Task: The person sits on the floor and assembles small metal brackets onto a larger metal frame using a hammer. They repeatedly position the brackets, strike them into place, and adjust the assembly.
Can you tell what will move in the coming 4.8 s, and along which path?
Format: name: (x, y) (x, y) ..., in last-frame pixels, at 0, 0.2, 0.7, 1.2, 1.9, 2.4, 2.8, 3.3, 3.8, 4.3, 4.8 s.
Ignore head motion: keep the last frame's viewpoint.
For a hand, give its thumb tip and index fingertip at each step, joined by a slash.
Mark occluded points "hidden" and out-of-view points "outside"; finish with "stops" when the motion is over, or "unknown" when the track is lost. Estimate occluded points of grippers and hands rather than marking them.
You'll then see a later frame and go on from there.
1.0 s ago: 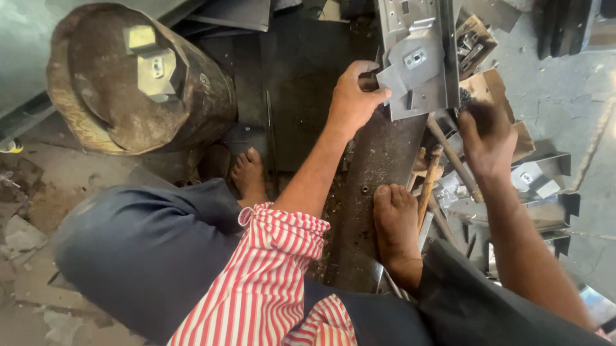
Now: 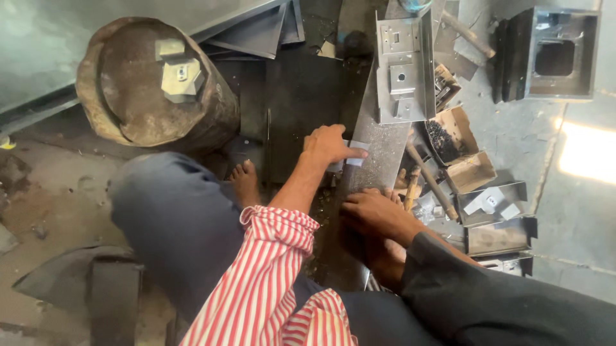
small angular metal bracket plate: (346, 157) (344, 161) (344, 161) (311, 174) (319, 170) (315, 171) (336, 179) (327, 173) stops
hammer with yellow bamboo handle: (413, 187) (413, 187) (413, 187) (413, 187) (413, 187) (413, 187) (413, 187) (413, 187) (459, 197) (470, 189) (457, 185)
short steel punch: hidden hidden hidden hidden hidden hidden (413, 233) (370, 158) (357, 163) (361, 170) (360, 168)
left hand: (360, 157)/(341, 131) (349, 160)/(346, 142) (351, 162)/(345, 144) (341, 175)/(327, 151) (347, 163)/(342, 147) (339, 163)/(336, 150) (362, 170)/(358, 157) (379, 157)/(375, 144) (367, 165)/(363, 154) (365, 174)/(366, 158) (364, 171)/(364, 158)
right hand: (349, 218)/(346, 209) (367, 200)/(365, 193) (373, 249)/(362, 234) (441, 204)/(438, 201) (398, 250)/(404, 240) (394, 231)/(392, 232) (408, 227)/(409, 231) (369, 204)/(372, 194) (367, 196)/(368, 186) (463, 230)/(461, 226) (465, 230)/(465, 228)

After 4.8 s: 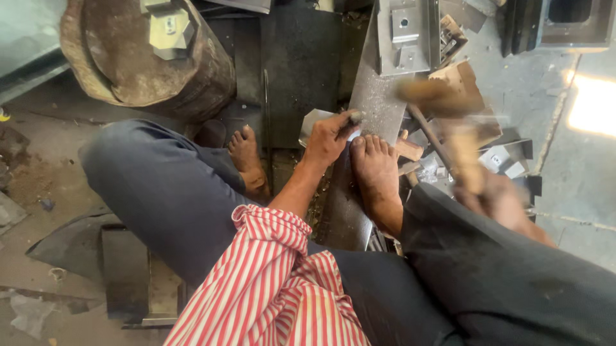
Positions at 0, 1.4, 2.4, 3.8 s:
hammer with yellow bamboo handle: (458, 142) (458, 109) (492, 94) (567, 112)
short steel punch: (350, 123) (390, 53) stops
left hand: (355, 127)/(355, 112) (400, 58)/(399, 41) (397, 58)/(399, 42) (395, 58)/(395, 47)
right hand: (463, 187)/(464, 186) (460, 160)/(465, 174) (481, 146)/(485, 144) (508, 143)/(503, 150)

